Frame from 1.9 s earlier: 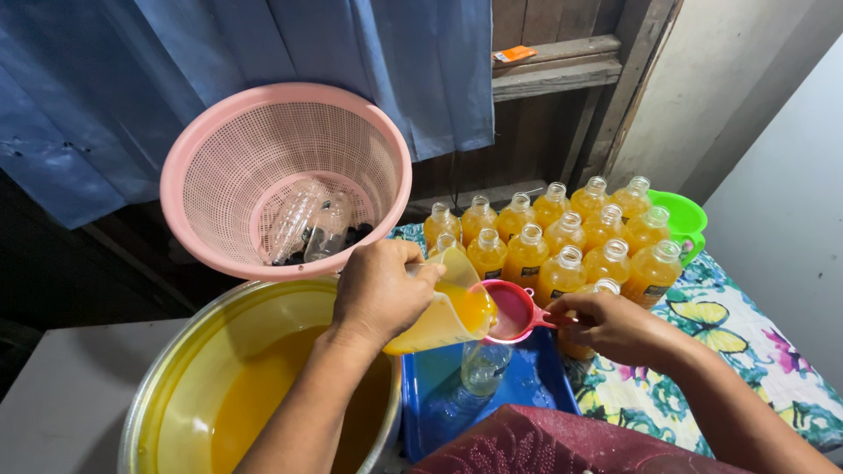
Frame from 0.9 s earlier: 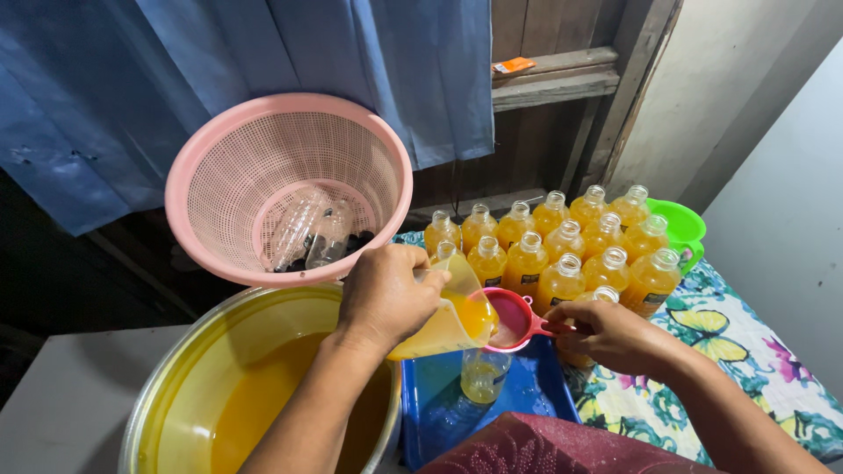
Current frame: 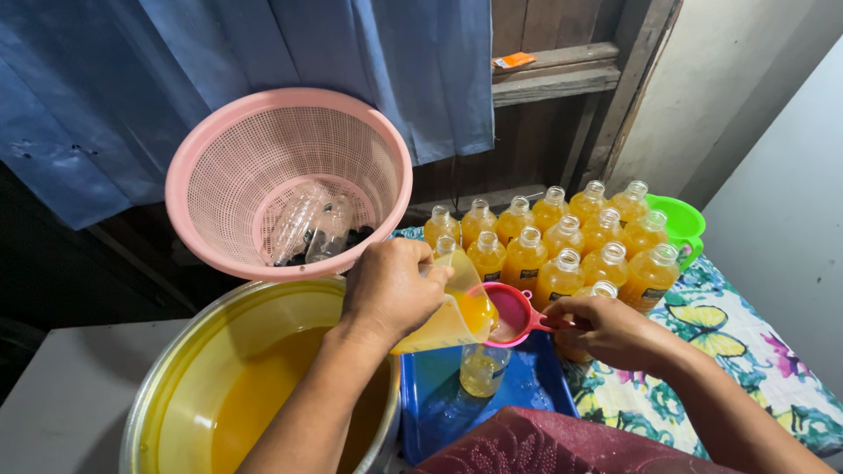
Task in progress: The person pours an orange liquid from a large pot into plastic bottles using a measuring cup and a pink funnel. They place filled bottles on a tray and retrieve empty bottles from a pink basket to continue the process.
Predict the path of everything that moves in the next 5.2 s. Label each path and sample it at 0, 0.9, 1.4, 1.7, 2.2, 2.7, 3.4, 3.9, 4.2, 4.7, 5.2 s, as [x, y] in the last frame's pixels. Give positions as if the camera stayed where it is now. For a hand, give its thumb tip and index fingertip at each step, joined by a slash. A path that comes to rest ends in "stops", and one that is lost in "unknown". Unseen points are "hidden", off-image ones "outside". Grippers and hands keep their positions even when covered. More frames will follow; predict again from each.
left hand: [449, 269]/[429, 272] [448, 273]/[433, 270] [451, 272]/[434, 270] [450, 271]/[435, 270] [451, 271]/[436, 273] [452, 270]/[437, 269] [453, 273]/[438, 271] [456, 272]/[440, 270] [457, 273]/[443, 270] [459, 270]/[446, 270] [459, 268]/[451, 267]

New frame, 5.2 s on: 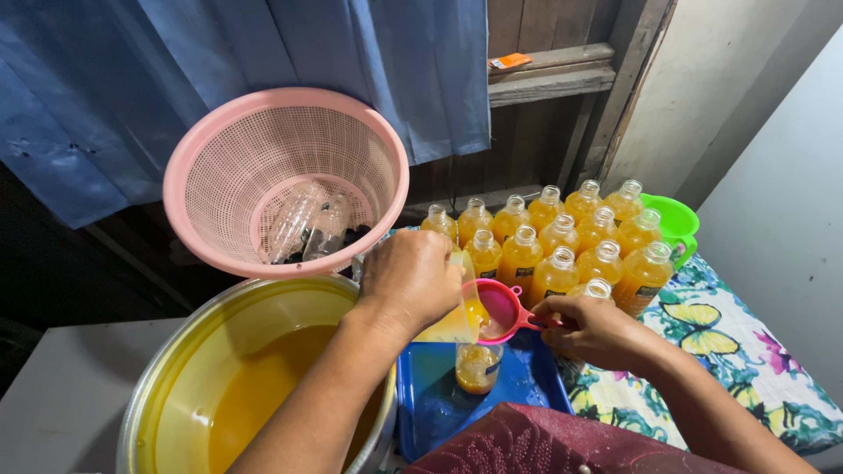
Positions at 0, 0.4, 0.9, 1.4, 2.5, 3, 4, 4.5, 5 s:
translucent plastic measuring cup: [439, 298] [438, 298] [437, 298] [438, 295] [429, 293] [430, 290] [427, 286] [401, 293] [269, 330]
left hand: [455, 266]/[447, 265] [455, 266]/[442, 267] [453, 268]/[443, 267] [457, 264]/[446, 264] [464, 269]/[455, 269] [466, 268]/[462, 269] [467, 272]/[463, 276] [400, 258]/[383, 261] [262, 293]/[245, 306]
right hand: [542, 335]/[535, 320] [541, 336]/[533, 319] [540, 336]/[532, 318] [540, 337]/[534, 319] [547, 337]/[532, 318] [544, 338]/[533, 318] [540, 335]/[536, 318] [518, 313]/[510, 285] [371, 381]/[366, 377]

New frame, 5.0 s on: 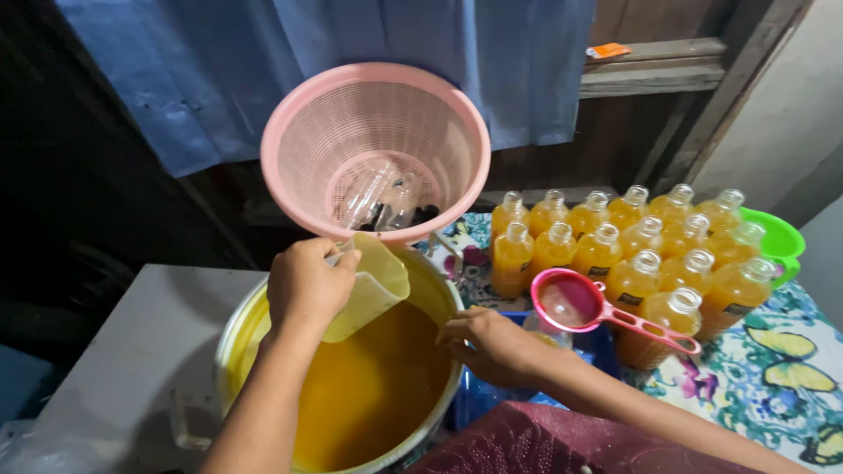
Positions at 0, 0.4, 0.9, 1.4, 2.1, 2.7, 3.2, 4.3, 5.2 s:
translucent plastic measuring cup: [358, 287] [327, 333] [312, 337] [355, 379] [384, 349] [467, 292] [502, 285] [520, 292] [522, 291]
left hand: [357, 251]/[339, 262] [317, 315]/[314, 323] [321, 361]/[327, 357] [369, 408]/[367, 400] [361, 329]/[359, 343] [447, 253]/[443, 269] [494, 246]/[486, 262] [520, 245]/[505, 250] [527, 245]/[512, 249]
right hand: [446, 351]/[441, 347] [425, 365]/[426, 362] [425, 372]/[425, 363] [426, 371]/[426, 363] [465, 326]/[456, 312] [631, 329]/[633, 296] [642, 338]/[637, 326] stops

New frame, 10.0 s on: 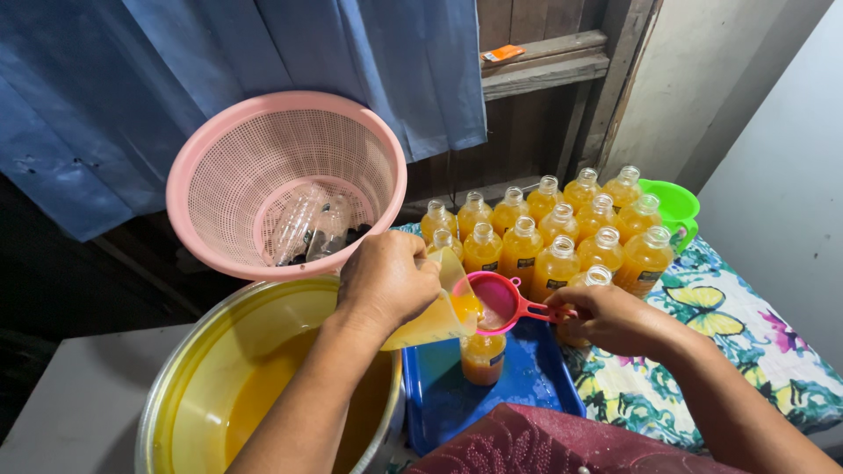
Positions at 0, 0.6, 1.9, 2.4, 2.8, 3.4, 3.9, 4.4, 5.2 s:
left hand: [430, 263]/[424, 265] [431, 264]/[423, 265] [435, 263]/[427, 265] [434, 263]/[428, 264] [438, 262]/[431, 259] [436, 261]/[433, 255] [440, 261]/[437, 259] [448, 261]/[440, 259] [455, 263]/[450, 268]

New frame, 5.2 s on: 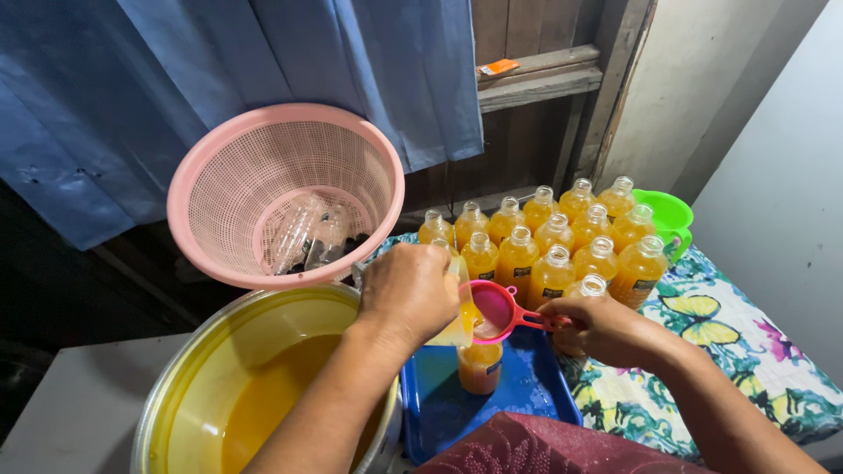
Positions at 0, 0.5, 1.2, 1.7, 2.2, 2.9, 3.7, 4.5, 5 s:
translucent plastic measuring cup: [432, 300] [426, 296] [423, 292] [424, 284] [427, 286] [305, 360] [238, 423] [293, 424] [329, 338]
left hand: [450, 272]/[444, 277] [459, 276]/[447, 280] [469, 275]/[458, 281] [473, 280]/[461, 285] [430, 270]/[419, 280] [271, 347]/[273, 372] [256, 415]/[253, 414] [276, 400]/[276, 411] [306, 307]/[306, 318]
right hand: [557, 338]/[540, 321] [554, 337]/[539, 321] [559, 340]/[542, 323] [558, 335]/[546, 322] [542, 324]/[533, 299] [352, 398]/[342, 386] [339, 414]/[351, 406] [346, 401]/[339, 390] [514, 279]/[521, 257]

